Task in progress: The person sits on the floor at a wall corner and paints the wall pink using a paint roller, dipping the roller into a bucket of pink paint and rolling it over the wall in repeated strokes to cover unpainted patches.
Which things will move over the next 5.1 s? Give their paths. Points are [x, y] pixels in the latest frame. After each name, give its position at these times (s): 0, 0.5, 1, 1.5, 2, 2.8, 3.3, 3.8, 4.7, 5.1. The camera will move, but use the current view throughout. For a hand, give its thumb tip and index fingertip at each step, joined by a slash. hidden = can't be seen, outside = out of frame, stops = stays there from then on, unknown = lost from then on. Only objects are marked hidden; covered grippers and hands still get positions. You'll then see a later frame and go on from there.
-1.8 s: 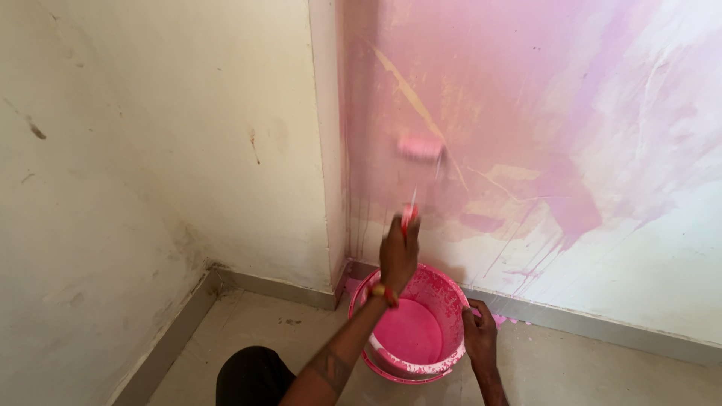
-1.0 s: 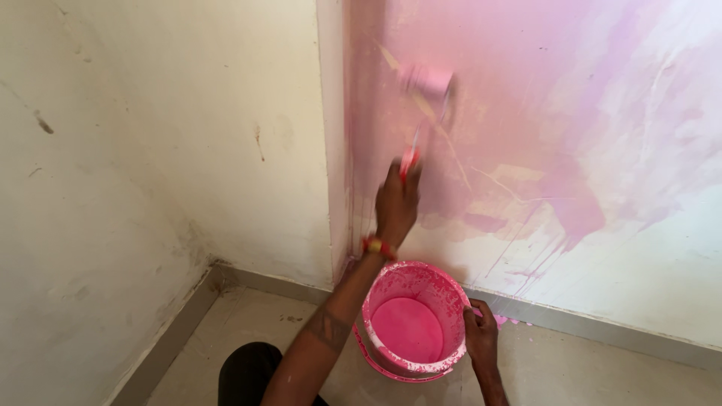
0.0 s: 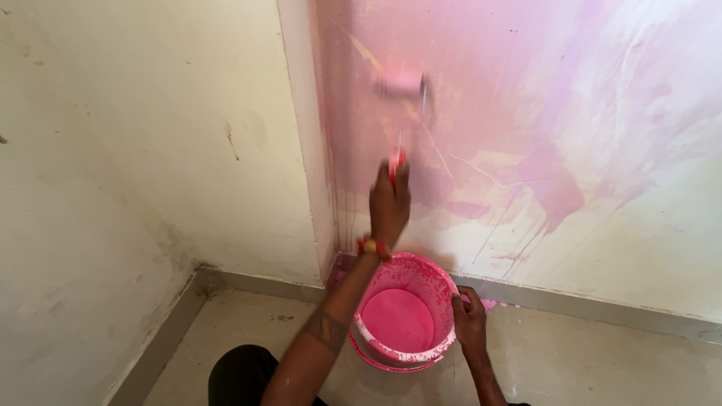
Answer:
small paint roller with red handle: [400, 138] [403, 180] [417, 174] [428, 146] [426, 196] [435, 157] [432, 171] [443, 128] [504, 58] [461, 178]
left hand: [405, 164]/[402, 172] [404, 200]/[401, 206] [419, 196]/[413, 202] [427, 172]/[422, 172] [427, 216]/[421, 220] [438, 181]/[431, 189] [436, 196]/[433, 205] [446, 156]/[439, 173] [353, 277]/[356, 290] [353, 279]/[357, 293]
right hand: [453, 289]/[448, 285] [453, 290]/[448, 286] [452, 289]/[448, 284] [454, 290]/[448, 285] [453, 290]/[449, 286] [453, 290]/[448, 286] [455, 288]/[463, 275] [444, 187]/[429, 182] [492, 130]/[528, 94] [452, 218]/[473, 191]

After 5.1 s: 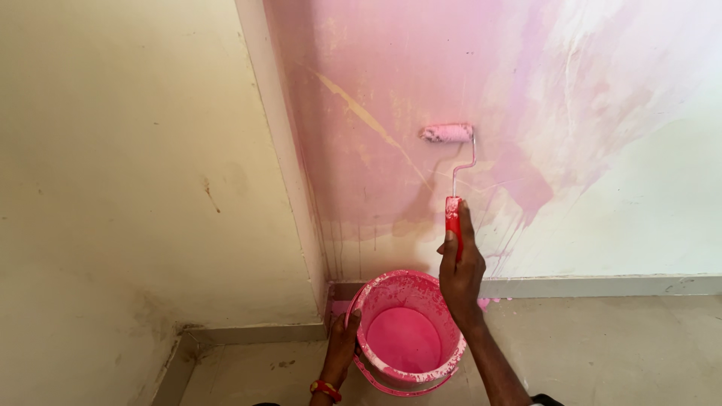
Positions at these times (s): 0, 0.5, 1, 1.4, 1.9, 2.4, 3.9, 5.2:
small paint roller with red handle: [453, 189] [491, 31] [472, 148] [508, 3] [461, 153] [473, 97] [469, 84] [426, 219]
left hand: [358, 307]/[364, 320] [354, 307]/[364, 321] [359, 322]/[365, 324] [363, 325]/[366, 326] stops
right hand: [453, 229]/[467, 199] [485, 104]/[503, 64] [471, 183]/[486, 151] [499, 57]/[522, 8] [458, 195]/[473, 163] [466, 150]/[487, 117] [462, 143]/[482, 107] [424, 255]/[438, 227]

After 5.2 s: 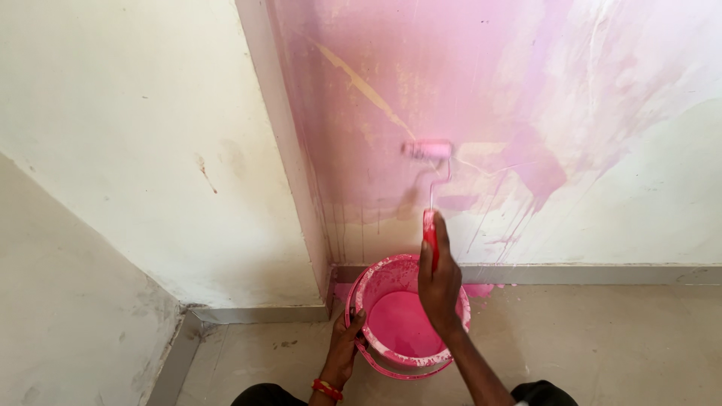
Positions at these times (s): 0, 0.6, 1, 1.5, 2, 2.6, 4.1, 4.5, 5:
small paint roller with red handle: [431, 203] [442, 121] [429, 167] [405, 187] [412, 151] [419, 59] [463, 102] [445, 193] [494, 46]
right hand: [428, 240]/[443, 211] [435, 173]/[455, 141] [426, 211]/[441, 178] [398, 222]/[417, 191] [406, 195]/[426, 163] [415, 124]/[435, 84] [451, 158]/[472, 127] [440, 230]/[457, 202] [480, 109]/[508, 71]

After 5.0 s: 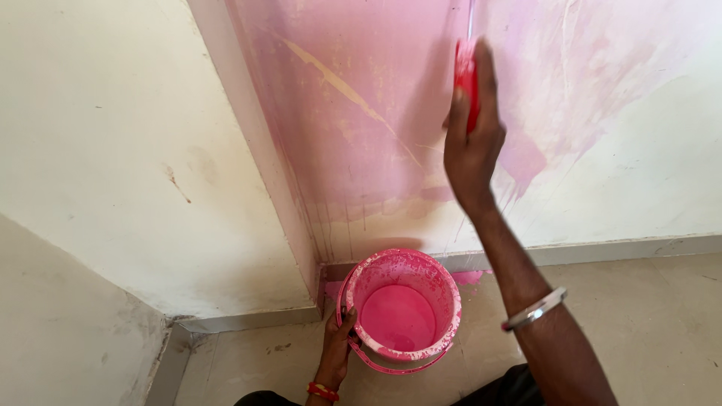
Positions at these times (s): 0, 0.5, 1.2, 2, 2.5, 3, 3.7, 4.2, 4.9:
small paint roller with red handle: [468, 34] [429, 191] [436, 155] [431, 138] [435, 84] [417, 209] [417, 162] [424, 97] [418, 168]
right hand: [459, 98]/[484, 58] [427, 227]/[442, 198] [433, 196]/[450, 165] [426, 182]/[445, 151] [431, 141]/[451, 104] [417, 245]/[429, 215] [417, 203]/[433, 172] [422, 155]/[440, 118] [419, 211]/[433, 180]

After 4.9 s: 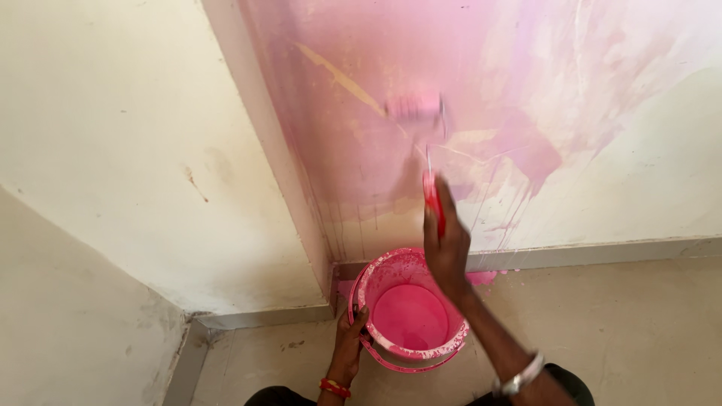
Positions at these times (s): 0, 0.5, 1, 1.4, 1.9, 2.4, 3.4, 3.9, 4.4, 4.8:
small paint roller with red handle: [429, 166] [431, 188] [460, 79] [439, 203] [475, 24] [444, 192] [455, 142] [467, 52] [466, 74] [474, 31]
right hand: [430, 209]/[444, 177] [430, 226]/[444, 196] [450, 140]/[474, 104] [439, 238]/[453, 209] [466, 98]/[492, 57] [442, 228]/[458, 199] [456, 190]/[472, 156] [460, 115]/[485, 77] [463, 132]/[485, 94] [462, 92]/[487, 49]

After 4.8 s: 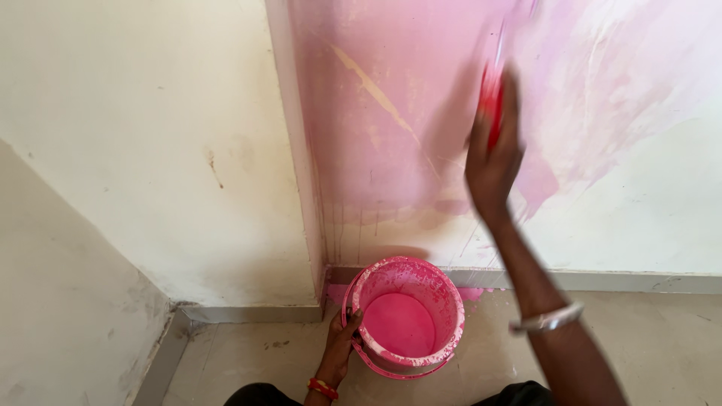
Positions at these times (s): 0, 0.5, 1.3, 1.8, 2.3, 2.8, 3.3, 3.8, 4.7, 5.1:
small paint roller with red handle: [496, 59] [497, 57] [463, 148] [474, 83] [452, 157] [452, 187] [486, 127] [454, 223] [455, 230] [480, 181]
right hand: [479, 112]/[506, 76] [485, 120]/[509, 78] [460, 192]/[480, 160] [459, 141]/[484, 107] [445, 198]/[468, 169] [442, 222]/[464, 194] [472, 177]/[498, 148] [450, 258]/[466, 232] [452, 263]/[467, 239] [475, 224]/[493, 196]

